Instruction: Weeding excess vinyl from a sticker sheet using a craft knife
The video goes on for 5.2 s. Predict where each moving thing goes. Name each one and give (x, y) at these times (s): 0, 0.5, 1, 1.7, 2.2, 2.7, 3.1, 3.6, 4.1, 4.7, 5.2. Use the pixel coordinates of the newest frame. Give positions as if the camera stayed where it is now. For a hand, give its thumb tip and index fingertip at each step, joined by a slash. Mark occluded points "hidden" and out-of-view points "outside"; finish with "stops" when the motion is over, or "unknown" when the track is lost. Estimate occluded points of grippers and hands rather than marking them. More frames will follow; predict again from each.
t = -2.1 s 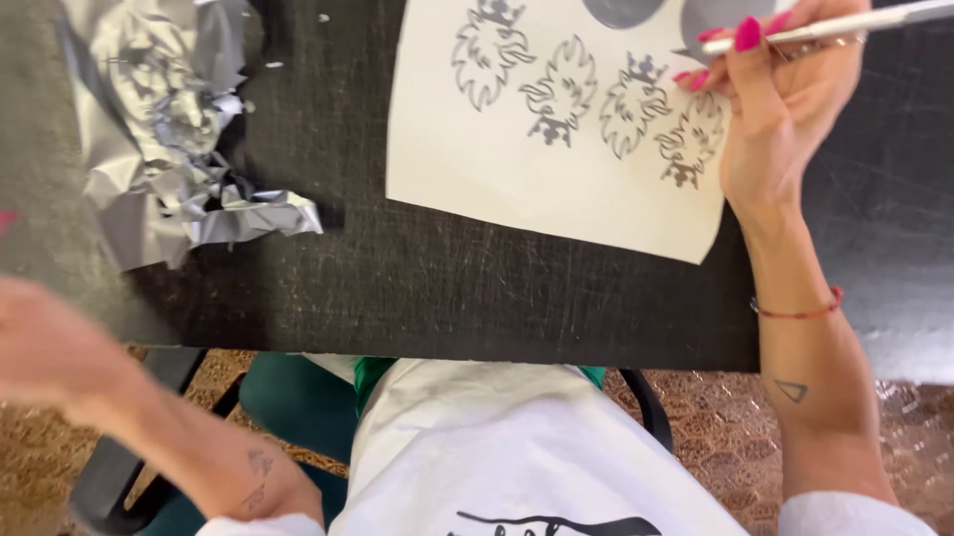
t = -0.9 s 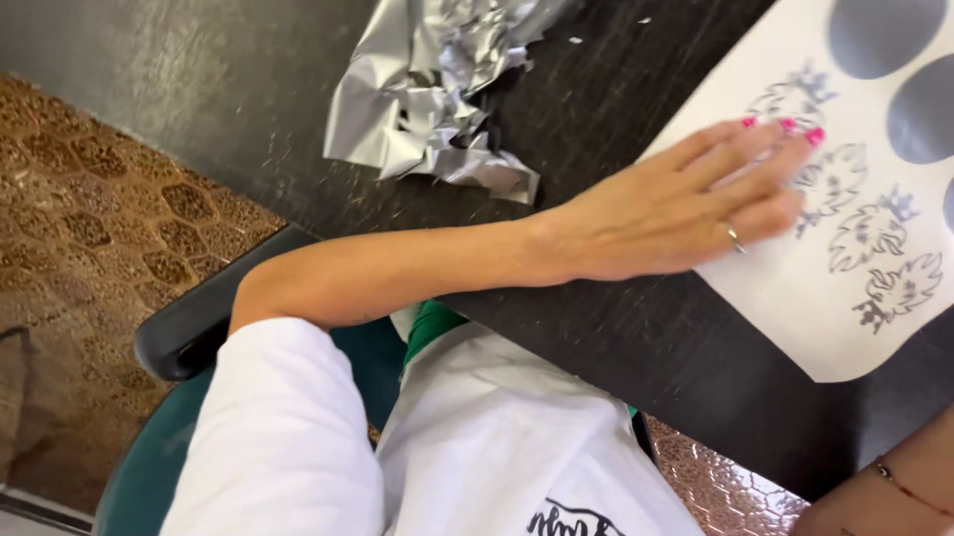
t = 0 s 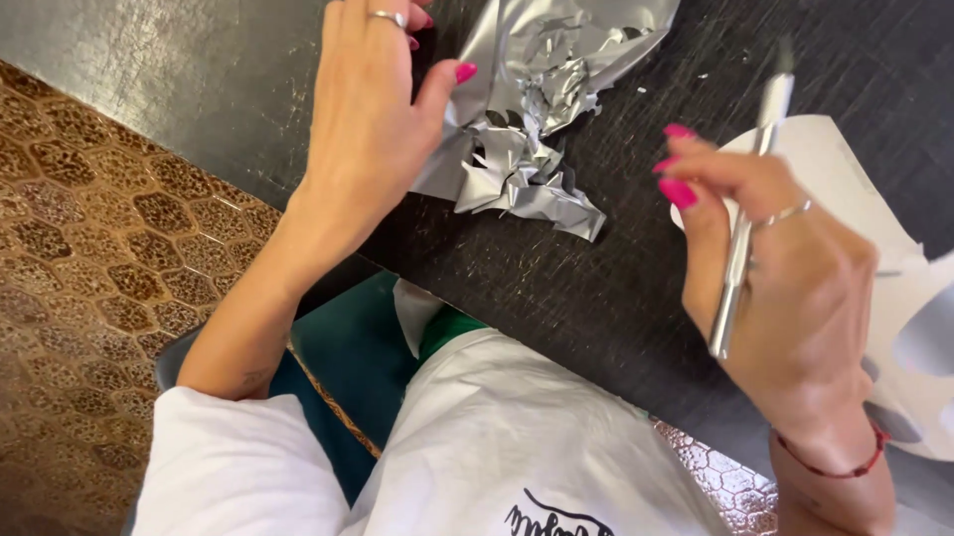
silver craft knife: (753, 201) (649, 192) (630, 216) (694, 299) (705, 299) (703, 299) (706, 305) (762, 273) (649, 99) (690, 80) (710, 92)
large crumpled silver vinyl scrap: (537, 97) (510, 124) (507, 118) (537, 154) (573, 180) (567, 178) (569, 185) (530, 143) (563, 138) (560, 112) (563, 103)
left hand: (456, 68)/(424, 34) (428, 106)/(415, 95) (372, 140)/(379, 94) (412, 148)/(403, 104) (536, 175)/(531, 170) (529, 155)/(516, 172) (544, 151)/(511, 169) (525, 233)/(529, 233) (521, 52)/(507, 70) (541, 12)/(491, 41) outside/(538, 51)
right hand: (682, 183)/(669, 168) (561, 194)/(603, 221) (588, 229)/(611, 251) (654, 301)/(678, 331) (642, 291)/(683, 335) (642, 289)/(684, 336) (638, 296)/(685, 340) (701, 253)/(733, 283) (649, 95)/(626, 113) (657, 67)/(644, 121) (673, 69)/(661, 129)

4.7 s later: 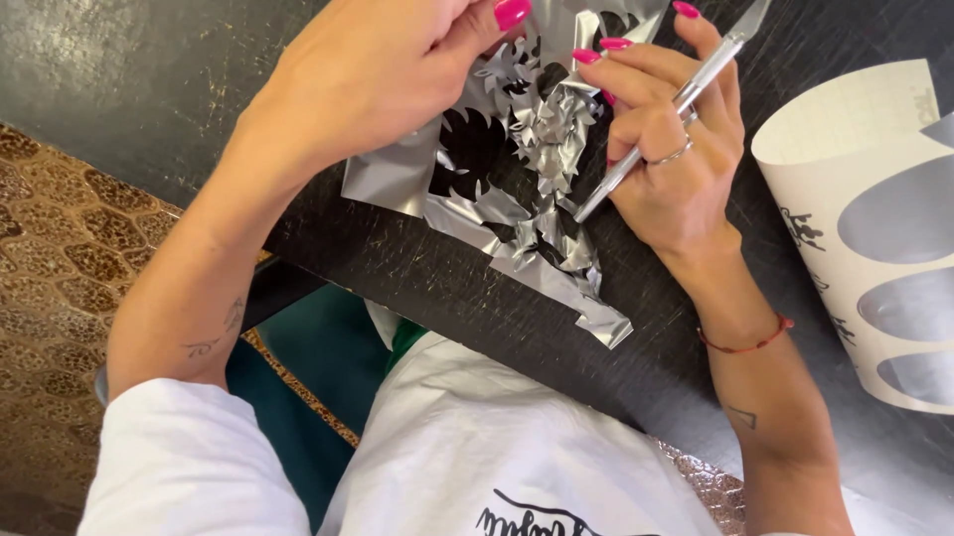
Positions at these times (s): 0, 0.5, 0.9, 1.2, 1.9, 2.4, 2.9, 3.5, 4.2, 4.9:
silver craft knife: (678, 104) (700, 123) (689, 166) (704, 186) (715, 188) (719, 191) (797, 190) (833, 269) (855, 324) (677, 327)
large crumpled silver vinyl scrap: (529, 134) (532, 133) (528, 120) (506, 121) (505, 139) (518, 123) (518, 136) (569, 112) stops
small clump of silver vinyl bits: hidden hidden hidden hidden hidden hidden (602, 216) (663, 253) (673, 295) (573, 233)
left hand: (507, 12)/(449, 46) outside/(504, 61) (517, 145)/(511, 166) (550, 241)/(545, 242) (590, 317)/(593, 322) (586, 218)/(587, 205) (555, 263)/(465, 148) (591, 329)/(512, 186) (606, 352)/(514, 201) (561, 258)/(558, 257)
right hand: (642, 86)/(624, 149) (659, 91)/(643, 160) (633, 127)/(635, 194) (645, 146)/(662, 220) (668, 150)/(673, 221) (669, 157)/(683, 228) (720, 146)/(709, 163) (761, 247)/(807, 258) (698, 304)/(807, 347) (621, 337)/(680, 305)

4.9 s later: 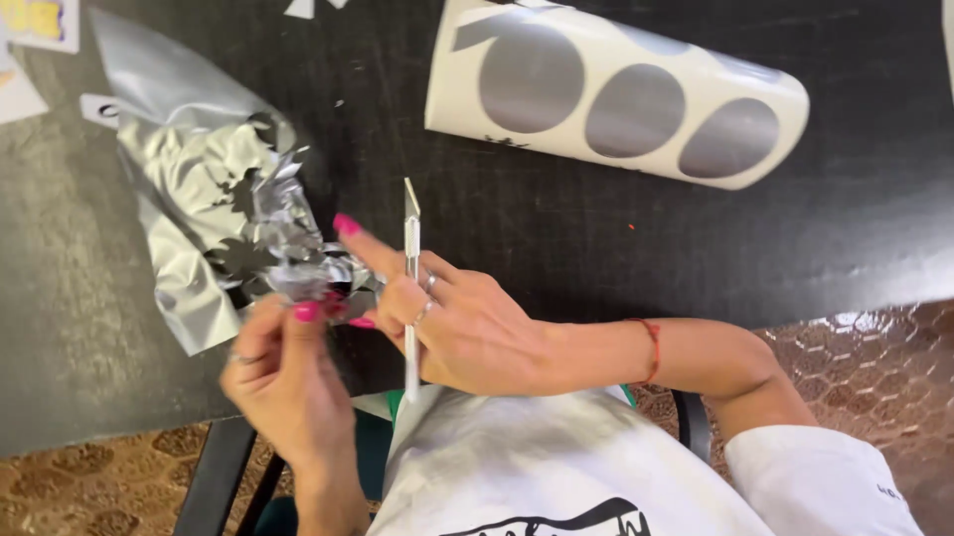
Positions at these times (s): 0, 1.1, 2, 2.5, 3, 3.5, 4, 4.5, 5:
silver craft knife: (411, 290) (818, 160) (785, 223) (746, 141) (708, 59) outside outside outside outside
white sticker sheet with grey circles and griffins: (619, 97) (624, 82) (608, 98) (639, 101) (666, 120) stops
left hand: (310, 301)/(303, 303) (509, 115)/(461, 87) (471, 106)/(449, 33) (475, 111)/(515, 48) (526, 99)/(568, 66) (538, 111)/(550, 61) (566, 81)/(581, 32) (594, 73)/(621, 0) (588, 83)/(622, 0)
right hand: (389, 324)/(371, 281) (748, 161)/(812, 164) (745, 237)/(770, 218) unknown

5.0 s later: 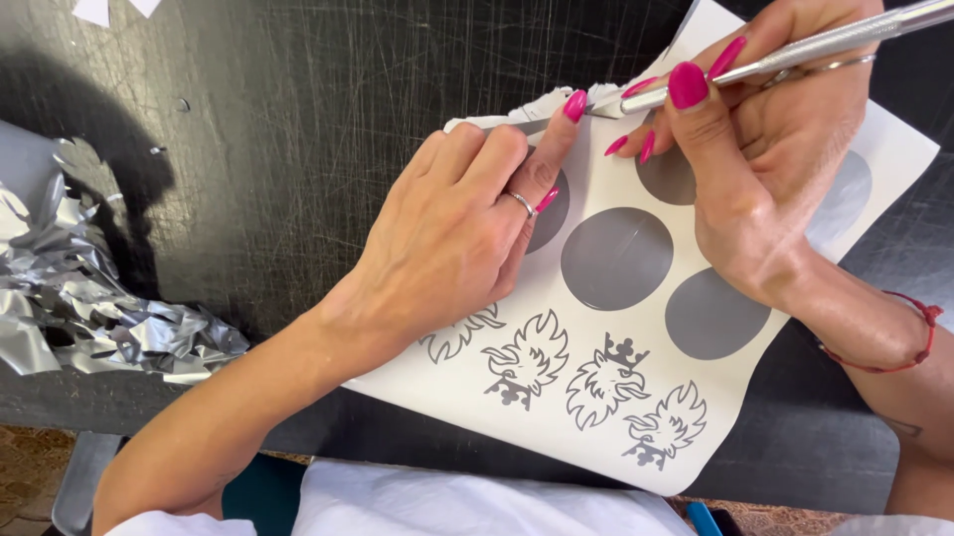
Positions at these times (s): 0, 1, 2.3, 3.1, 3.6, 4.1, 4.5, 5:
silver craft knife: (775, 63) (768, 75) (726, 106) (698, 130) (713, 130) (755, 105) (719, 94) (674, 80)
large crumpled silver vinyl scrap: (67, 275) (67, 275) (67, 275) (67, 275) (85, 268) (70, 288) stops
narrow grey vinyl strip: (529, 128) (513, 132) (495, 122) (242, 167) hidden hidden hidden hidden
left hand: (515, 195)/(570, 108) (495, 116)/(484, 128) (487, 196)/(517, 120) (162, 164)/(156, 164) (97, 249)/(50, 220) (51, 334)/(42, 456) (454, 277)/(439, 193) (447, 260)/(436, 175)
right hand: (675, 62)/(739, 59) (633, 82)/(724, 77) (599, 116)/(663, 109) (569, 129)/(635, 129) (612, 119)/(693, 113) (642, 102)/(726, 100) (638, 83)/(715, 75) (621, 82)/(655, 99)

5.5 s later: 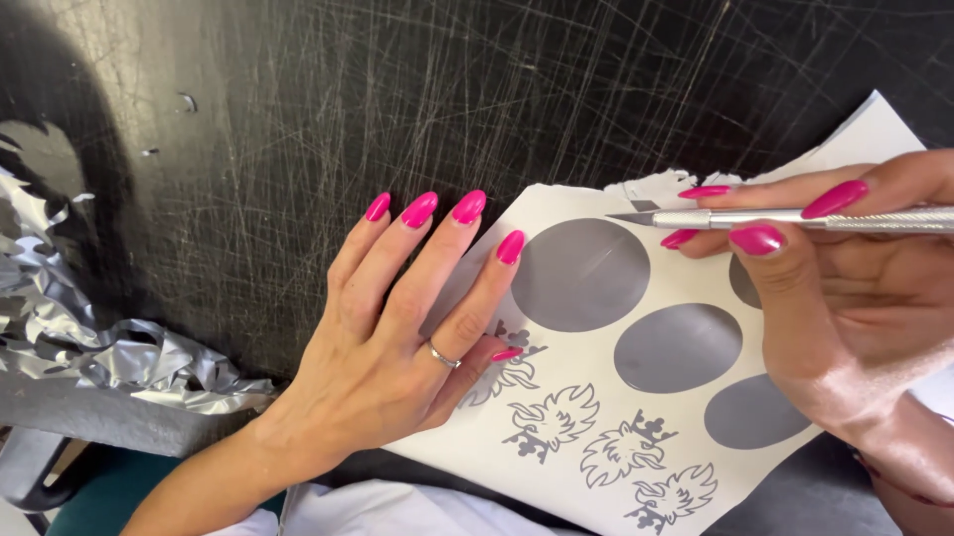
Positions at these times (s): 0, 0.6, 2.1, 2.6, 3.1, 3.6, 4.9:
silver craft knife: (797, 220) (809, 167) (851, 161) (882, 179) (805, 227) (849, 205) (856, 166)
left hand: (510, 343)/(517, 250) (510, 318)/(571, 253) (577, 230)/(589, 203) (569, 224)/(564, 232) (508, 395)/(494, 395) (516, 295)/(541, 256) (545, 262)/(562, 229)
right hand: (754, 203)/(705, 220) (741, 162)/(805, 145) (707, 186)/(789, 172) (758, 175)/(846, 188) (757, 201)/(753, 240) (753, 176)/(813, 215) (748, 163)/(830, 165)

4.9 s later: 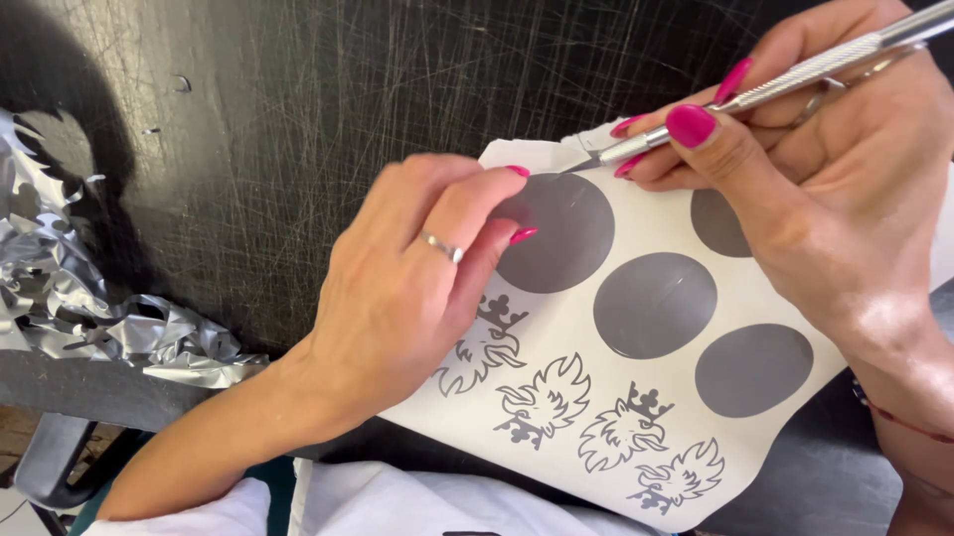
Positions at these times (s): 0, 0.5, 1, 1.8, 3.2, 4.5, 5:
silver craft knife: (768, 92) (784, 89) (754, 95) (807, 253) (813, 254) (817, 233) (815, 244)
left hand: (507, 217)/(514, 178) (552, 165)/(549, 178) (545, 401)/(517, 401) (473, 329)/(434, 297) (438, 290)/(414, 254) (428, 301)/(442, 294) (439, 286)/(449, 260)
right hand: (676, 103)/(747, 95) (687, 88)/(737, 115) (697, 76)/(713, 158) (740, 240)/(716, 261) (733, 243)/(691, 250) (768, 216)/(727, 240) (744, 222)/(708, 242)

